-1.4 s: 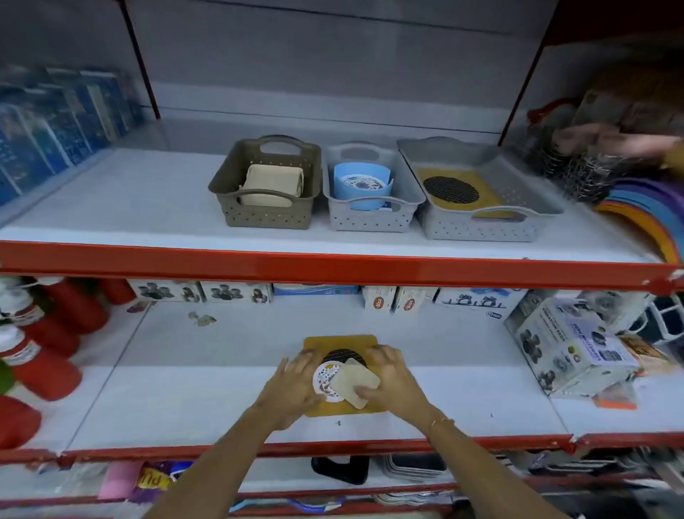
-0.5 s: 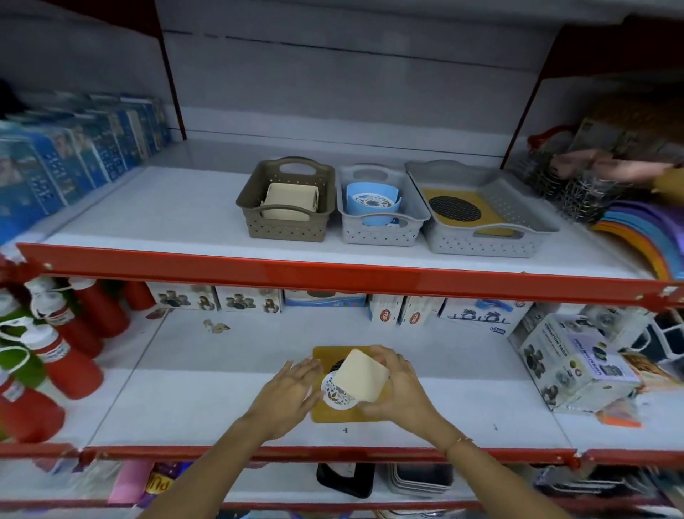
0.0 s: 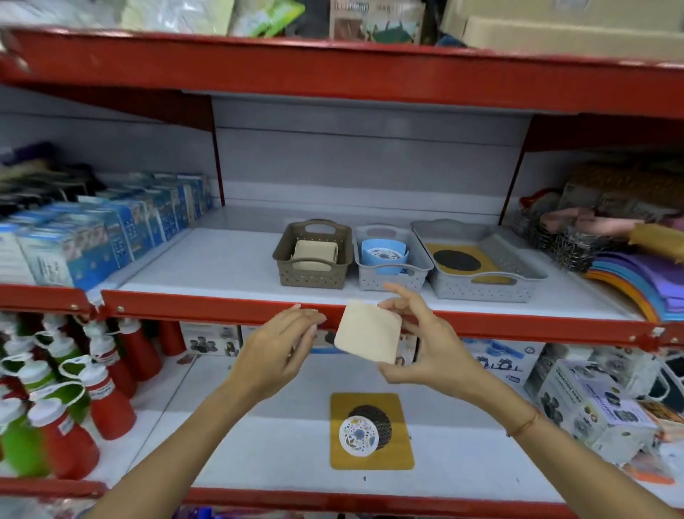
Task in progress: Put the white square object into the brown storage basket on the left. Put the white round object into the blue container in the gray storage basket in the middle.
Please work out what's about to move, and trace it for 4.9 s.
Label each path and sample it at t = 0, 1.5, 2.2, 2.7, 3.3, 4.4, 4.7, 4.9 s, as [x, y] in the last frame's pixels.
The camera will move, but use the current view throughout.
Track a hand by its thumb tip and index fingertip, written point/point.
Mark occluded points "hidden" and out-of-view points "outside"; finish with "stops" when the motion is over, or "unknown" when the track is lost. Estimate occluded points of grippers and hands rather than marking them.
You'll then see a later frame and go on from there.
cream square mat: [369, 333] [315, 254] stops
white round patterned strainer: [359, 436] [359, 436] [359, 436] [358, 433] [380, 416] [396, 243] [385, 251] [380, 253]
left hand: [313, 328]/[321, 320] [292, 250]/[289, 238] [350, 415]/[348, 387] [342, 456]/[337, 424] [348, 439]/[349, 420] [371, 262]/[356, 243] stops
right hand: [377, 371]/[380, 286] [326, 238]/[315, 233] [388, 405]/[382, 397] [356, 454]/[361, 410] [376, 441]/[383, 394] [391, 254]/[399, 238] [381, 256]/[386, 254] [380, 253]/[382, 258]

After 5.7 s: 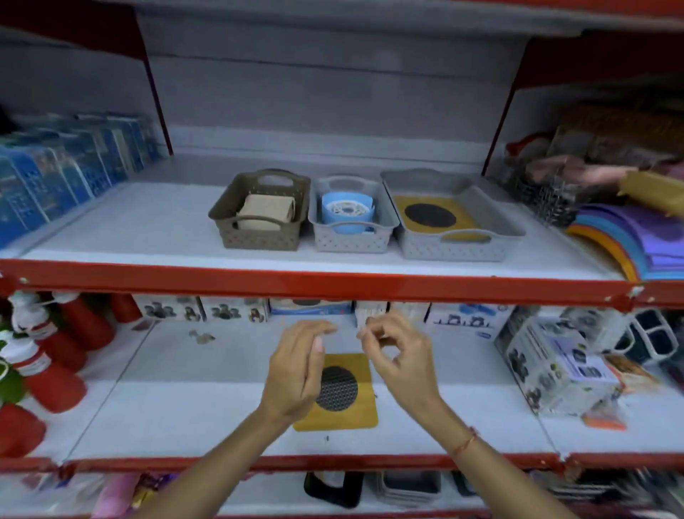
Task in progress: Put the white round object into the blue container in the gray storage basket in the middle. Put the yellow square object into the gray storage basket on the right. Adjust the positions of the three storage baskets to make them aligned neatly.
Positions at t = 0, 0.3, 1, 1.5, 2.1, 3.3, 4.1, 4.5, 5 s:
yellow square mat with black mesh: [337, 391] [335, 388] [334, 387] [332, 388] [346, 401] [459, 182] [439, 209] [428, 210] [428, 210]
left hand: [318, 336]/[335, 327] [308, 386]/[300, 375] [331, 424]/[298, 370] [326, 441]/[279, 372] [316, 489]/[285, 364] [436, 198]/[425, 192] [408, 220]/[400, 225] [386, 143]/[360, 148] [357, 130]/[332, 163]
right hand: [365, 330]/[362, 338] [365, 402]/[369, 381] [352, 427]/[368, 372] [356, 437]/[368, 378] [376, 491]/[387, 402] [501, 196]/[481, 184] [467, 233]/[454, 223] [442, 156]/[431, 153] [363, 165]/[368, 167]

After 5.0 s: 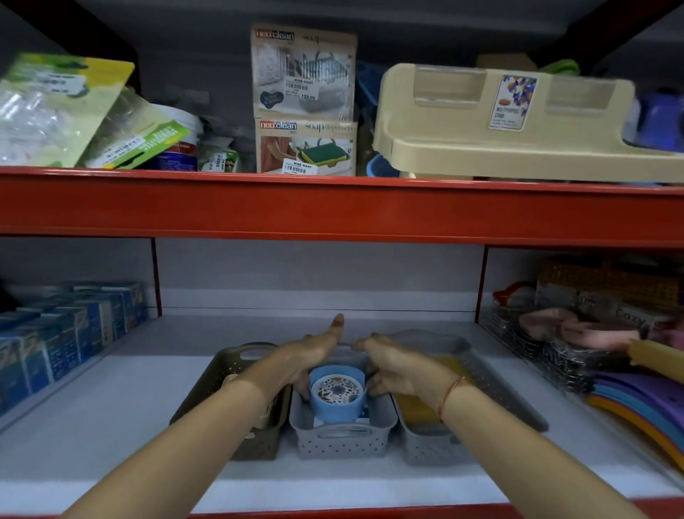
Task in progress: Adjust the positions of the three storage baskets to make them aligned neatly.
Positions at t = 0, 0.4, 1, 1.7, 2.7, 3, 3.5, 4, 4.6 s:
brown storage basket: [237, 398] [237, 398] [237, 398] [237, 398] [232, 428] [228, 438] [220, 441] [222, 449] [213, 461]
small gray storage basket: [341, 409] [341, 409] [341, 409] [341, 409] [339, 431] [341, 437] [349, 442] stops
large gray storage basket: [460, 400] [460, 400] [460, 400] [460, 400] [460, 400] [460, 400] [452, 395] [474, 422] [473, 423]
left hand: [344, 312]/[320, 338] [341, 305]/[320, 340] [247, 307]/[237, 336] [243, 316]/[232, 357] [265, 465]/[267, 477] [260, 491]/[265, 500] [290, 485]/[266, 505] outside/[281, 455] outside/[282, 471]
right hand: [352, 347]/[358, 342] [354, 346]/[362, 346] [263, 342]/[262, 348] [250, 344]/[266, 356] [302, 467]/[300, 484] [303, 490]/[298, 491] [421, 427]/[436, 463] [448, 482]/outside [443, 498]/[445, 484]

